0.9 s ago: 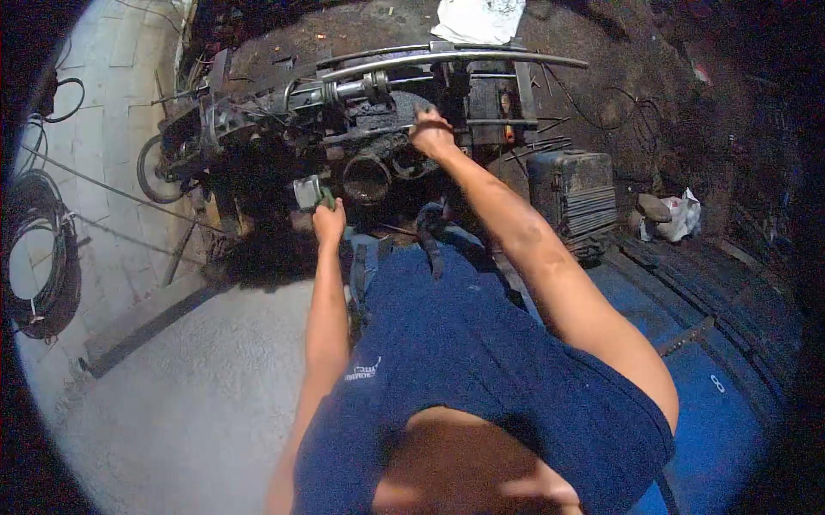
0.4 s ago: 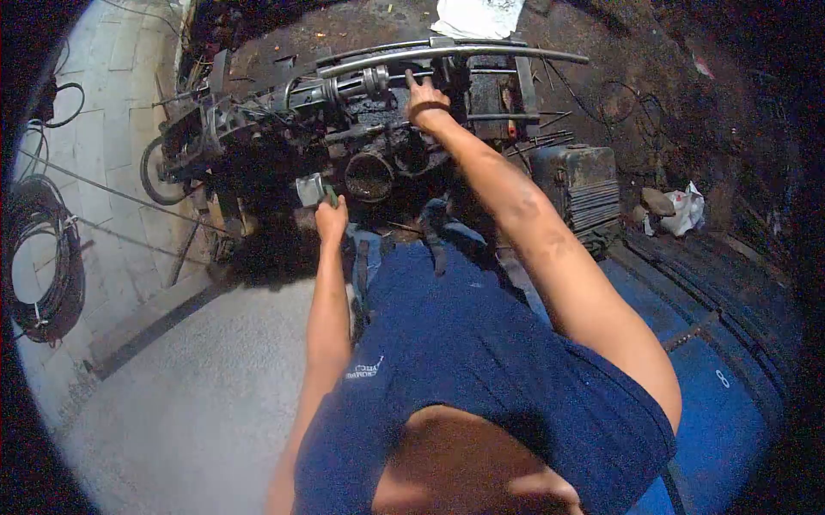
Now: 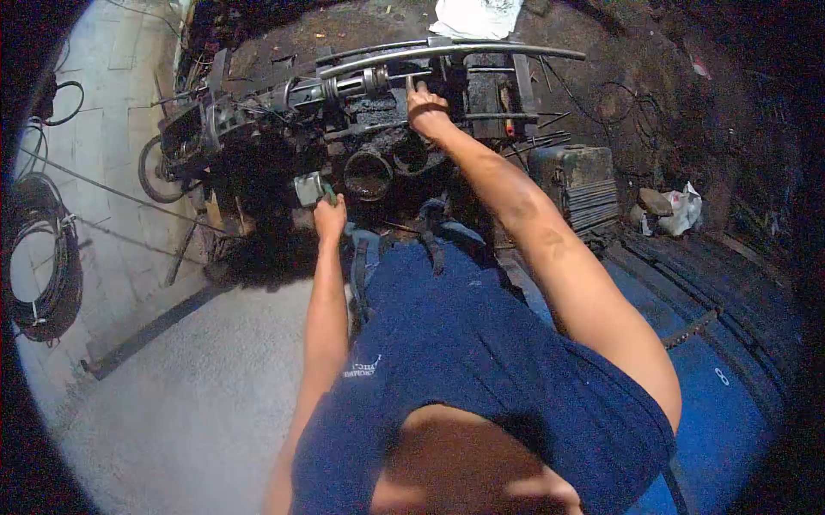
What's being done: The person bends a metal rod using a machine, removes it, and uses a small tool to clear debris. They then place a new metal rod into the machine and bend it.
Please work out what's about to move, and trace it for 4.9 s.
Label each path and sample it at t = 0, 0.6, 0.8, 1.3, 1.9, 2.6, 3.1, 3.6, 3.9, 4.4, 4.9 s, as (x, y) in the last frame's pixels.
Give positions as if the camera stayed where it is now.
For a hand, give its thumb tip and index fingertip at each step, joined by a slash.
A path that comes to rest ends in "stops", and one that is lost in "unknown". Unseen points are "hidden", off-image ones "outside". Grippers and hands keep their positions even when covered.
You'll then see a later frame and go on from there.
right hand: (415, 104)/(412, 80) (452, 103)/(463, 90) (469, 21)/(481, 8) (462, 36)/(481, 39) (464, 37)/(481, 38) (452, 36)/(460, 24) (440, 36)/(457, 40) stops

